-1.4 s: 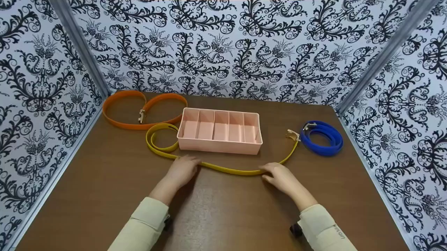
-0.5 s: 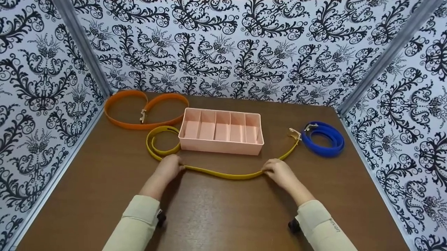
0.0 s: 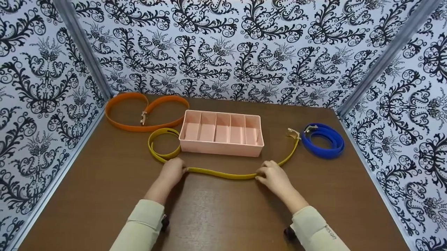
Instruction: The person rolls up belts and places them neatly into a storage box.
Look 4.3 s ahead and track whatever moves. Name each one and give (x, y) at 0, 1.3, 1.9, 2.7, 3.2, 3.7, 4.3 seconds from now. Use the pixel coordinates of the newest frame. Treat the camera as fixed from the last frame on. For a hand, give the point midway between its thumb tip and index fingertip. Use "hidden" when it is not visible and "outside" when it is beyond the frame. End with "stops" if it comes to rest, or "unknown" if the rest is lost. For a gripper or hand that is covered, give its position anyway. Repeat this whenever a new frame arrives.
yellow belt: (222, 175) (221, 180) (220, 182) (211, 178) (213, 180) (214, 181) (220, 183)
left hand: (187, 172) (215, 183) (197, 178) (201, 181) (189, 169) (177, 171) (167, 173)
right hand: (258, 177) (227, 181) (231, 185) (214, 183) (218, 182) (219, 182) (226, 183)

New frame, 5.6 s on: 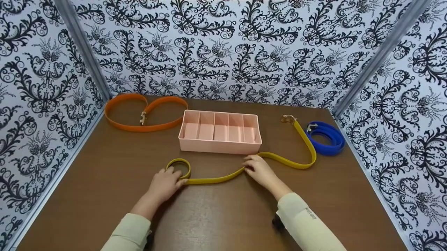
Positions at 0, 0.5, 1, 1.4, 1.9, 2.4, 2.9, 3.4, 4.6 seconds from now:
yellow belt: (233, 175) (238, 161) (241, 159) (242, 158) (246, 164) (246, 158) (247, 158) (247, 158) (245, 160)
left hand: (185, 182) (200, 176) (212, 174) (206, 174) (205, 170) (215, 173) (219, 172) (214, 174) (172, 158)
right hand: (244, 170) (222, 174) (219, 176) (215, 179) (217, 181) (217, 182) (216, 181) (216, 182) (233, 188)

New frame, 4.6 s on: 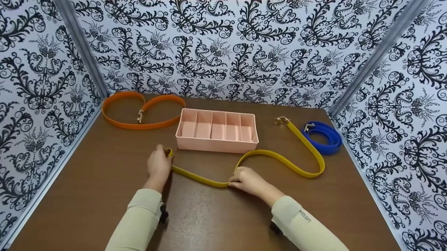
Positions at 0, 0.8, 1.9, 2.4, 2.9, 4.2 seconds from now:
yellow belt: (242, 159) (239, 171) (252, 154) (254, 152) (256, 150) (253, 153)
left hand: (169, 156) (181, 162) (188, 166) (196, 169) (206, 174) (213, 176)
right hand: (230, 186) (242, 173) (241, 173) (241, 173) (241, 172) (221, 170)

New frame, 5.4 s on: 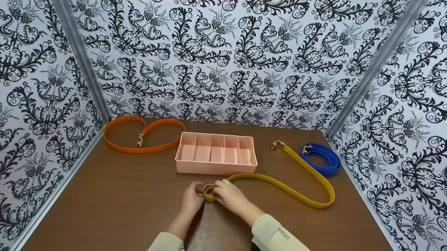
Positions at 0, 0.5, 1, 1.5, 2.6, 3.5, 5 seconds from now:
yellow belt: (251, 176) (249, 175) (254, 181) (257, 186) (256, 186) (221, 202) (219, 202)
left hand: (205, 193) (210, 191) (216, 193) (216, 189) (220, 190) stops
right hand: (214, 198) (216, 199) (218, 200) (219, 201) (220, 201) (223, 204) (222, 206)

